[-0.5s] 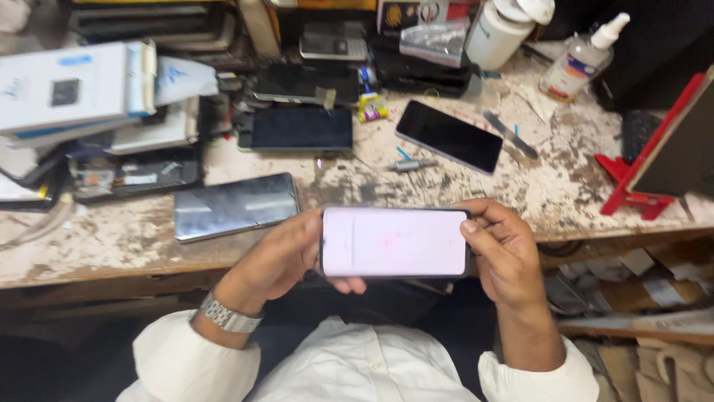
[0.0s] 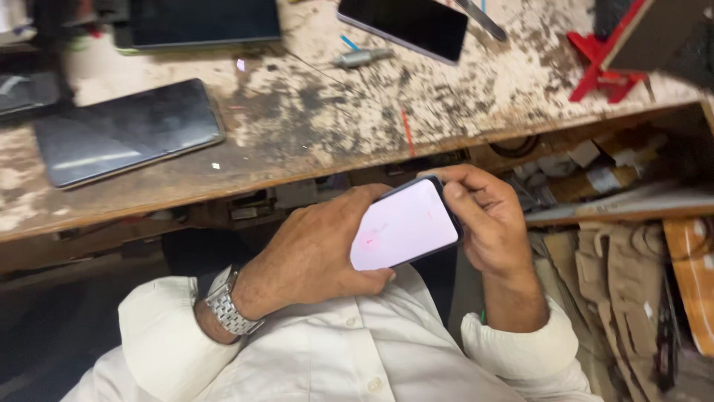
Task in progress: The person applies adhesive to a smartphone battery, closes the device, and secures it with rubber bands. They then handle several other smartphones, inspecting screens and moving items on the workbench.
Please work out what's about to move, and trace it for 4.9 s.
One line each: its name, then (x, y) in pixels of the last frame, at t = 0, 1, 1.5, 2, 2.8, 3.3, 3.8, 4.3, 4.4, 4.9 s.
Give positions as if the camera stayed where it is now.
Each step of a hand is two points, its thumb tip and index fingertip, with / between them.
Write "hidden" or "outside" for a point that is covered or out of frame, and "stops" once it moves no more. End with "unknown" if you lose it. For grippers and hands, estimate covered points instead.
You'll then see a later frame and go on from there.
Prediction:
smartphone with lit pale pink screen: (402, 227) (361, 240) (369, 254) (378, 257) (403, 268) (404, 268) (406, 269) (412, 272) (415, 261) (385, 60)
keychain with brown case and ejector pin: hidden hidden (390, 302) (389, 303) (394, 314) (392, 312) (393, 313) (381, 306) (378, 304) (352, 290)
left hand: (386, 278)/(389, 187) (368, 268)/(352, 217) (375, 276)/(369, 237) (383, 271)/(382, 243) (412, 281)/(403, 255) (412, 285)/(400, 254) (415, 289)/(402, 251) (419, 294)/(402, 244) (418, 286)/(404, 234) (390, 123)/(341, 20)
right hand: (447, 188)/(429, 174) (393, 309)/(388, 294) (412, 325)/(421, 312) (406, 324)/(410, 307) (408, 320)/(407, 308) (398, 319)/(401, 311) (401, 314)/(405, 309) (404, 315)/(407, 313) (407, 314)/(411, 310) (374, 162)/(379, 155)

